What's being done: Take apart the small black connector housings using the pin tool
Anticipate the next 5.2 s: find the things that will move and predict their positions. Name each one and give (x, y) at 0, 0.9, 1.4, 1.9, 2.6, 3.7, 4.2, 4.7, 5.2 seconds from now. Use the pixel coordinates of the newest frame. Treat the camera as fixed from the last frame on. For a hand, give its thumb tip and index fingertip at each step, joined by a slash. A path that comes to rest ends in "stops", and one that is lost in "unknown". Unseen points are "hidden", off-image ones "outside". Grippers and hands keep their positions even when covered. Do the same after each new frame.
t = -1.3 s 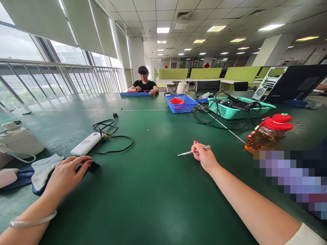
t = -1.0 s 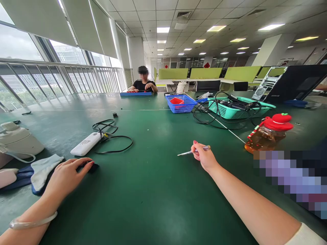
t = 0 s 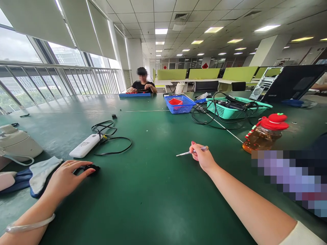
black connector housing: (93, 169) (93, 170) (93, 171) (93, 171) (92, 171) (93, 169) (92, 171) (104, 171) (171, 157)
left hand: (94, 168)/(92, 165) (93, 166)/(90, 161) (92, 169)/(95, 166) (94, 171)/(95, 166) (85, 165)/(90, 165) (93, 172)/(97, 160) (95, 172)/(98, 162) (104, 175)/(108, 166) (173, 159)/(175, 157)

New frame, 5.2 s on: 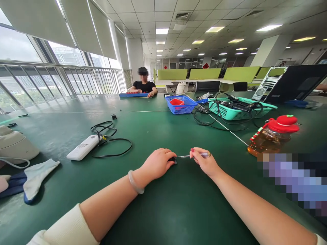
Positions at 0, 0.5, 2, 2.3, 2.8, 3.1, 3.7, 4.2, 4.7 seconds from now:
clear-handled screwdriver pin tool: (195, 156) (185, 163) (182, 177) (182, 177) (183, 177) (183, 178) (182, 176) (182, 174) (181, 170)
left hand: (175, 162)/(177, 160) (167, 163)/(168, 155) stops
right hand: (190, 148)/(192, 160) (179, 167)/(179, 166) (175, 182)/(179, 181) (176, 179)/(180, 180) (175, 181)/(181, 181) (175, 181)/(180, 181) (176, 177)/(180, 179) (176, 176)/(178, 176) (180, 169)/(176, 168)

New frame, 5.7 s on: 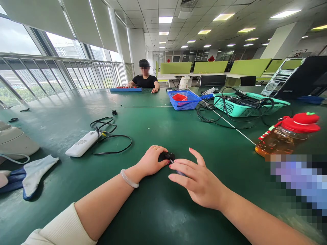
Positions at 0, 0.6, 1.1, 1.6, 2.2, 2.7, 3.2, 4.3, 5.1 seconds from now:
clear-handled screwdriver pin tool: (179, 171) (178, 175) (177, 170) (179, 169) (184, 161) (186, 156) (189, 152) (192, 150) (190, 154)
small black connector insert with metal terminals: hidden hidden hidden hidden hidden (168, 153) (169, 151) (170, 150) (167, 137)
right hand: (185, 176)/(171, 178) (177, 178)/(172, 177) (184, 175)/(169, 176) (183, 169)/(174, 168) (183, 162)/(183, 154) (186, 155)/(186, 154) (195, 146)/(194, 147) (200, 144)/(198, 146) (191, 151)/(190, 151)

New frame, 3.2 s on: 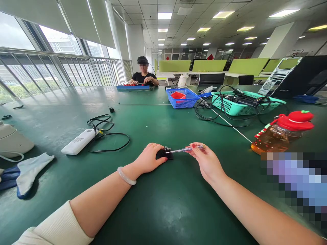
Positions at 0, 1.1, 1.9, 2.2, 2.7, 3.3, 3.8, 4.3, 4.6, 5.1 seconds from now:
clear-handled screwdriver pin tool: (186, 150) (189, 148) (187, 151) (185, 154) (186, 157) (182, 165) (182, 158) (188, 153) (183, 143) (175, 139)
small black connector insert with metal terminals: (167, 149) (167, 148) (165, 135) stops
left hand: (166, 158)/(166, 152) (167, 159)/(166, 152) (167, 159)/(167, 152) (167, 161)/(167, 152) (167, 162)/(167, 152) (167, 164)/(167, 152) (168, 163)/(169, 154) (165, 151)/(168, 142) (155, 148)/(162, 144) (168, 158)/(171, 150)
right hand: (193, 143)/(191, 145) (197, 142)/(196, 143) (188, 148)/(187, 149) (184, 152)/(183, 153) (186, 156)/(184, 157) (179, 167)/(178, 166) (181, 159)/(180, 158) (187, 156)/(185, 155) (183, 146)/(180, 146) (177, 142)/(173, 138)

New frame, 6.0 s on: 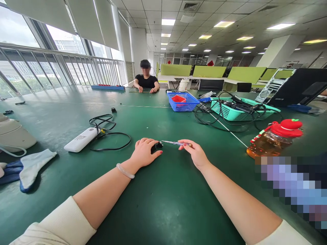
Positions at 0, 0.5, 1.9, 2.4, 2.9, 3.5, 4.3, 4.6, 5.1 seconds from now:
clear-handled screwdriver pin tool: (177, 143) (178, 146) (183, 151) stops
black connector housing: (155, 148) (157, 151) (97, 168) stops
small black connector insert with metal terminals: (159, 145) (162, 150) hidden (95, 153) (89, 157) (90, 157) (84, 157) hidden hidden
left hand: (161, 151)/(159, 144) (163, 155)/(162, 144) (107, 176)/(111, 170) (99, 156)/(104, 149) (95, 160)/(96, 153) (94, 163)/(99, 152) (95, 156)/(94, 157) (101, 157)/(99, 159) (103, 159)/(103, 159)
right hand: (182, 143)/(178, 142) (186, 141)/(182, 144) (191, 137)/(189, 144) stops

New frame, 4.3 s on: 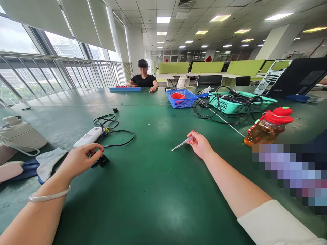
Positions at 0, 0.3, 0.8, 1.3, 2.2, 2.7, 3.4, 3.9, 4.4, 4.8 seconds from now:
clear-handled screwdriver pin tool: (183, 143) (183, 143) (183, 143) (183, 143) (183, 143) (183, 143) (183, 144) (172, 167) (170, 164) (170, 163)
black connector housing: (103, 161) (104, 161) (104, 161) (105, 158) (105, 157) (108, 158) (172, 149) (168, 148) stops
left hand: (103, 151)/(102, 152) (108, 152)/(106, 154) (110, 153)/(109, 155) (98, 149)/(100, 147) (107, 159)/(109, 147) (108, 160)/(109, 154) (173, 152)/(173, 148) (171, 152)/(171, 144) (168, 151)/(170, 145) (168, 151)/(171, 145)
right hand: (192, 129)/(189, 137) (191, 129)/(189, 136) (191, 129)/(189, 136) (191, 130)/(189, 136) (191, 130)/(189, 136) (191, 130)/(188, 136) (179, 145)/(181, 148) (161, 178)/(170, 175) (160, 171)/(170, 170) (161, 170)/(170, 170)

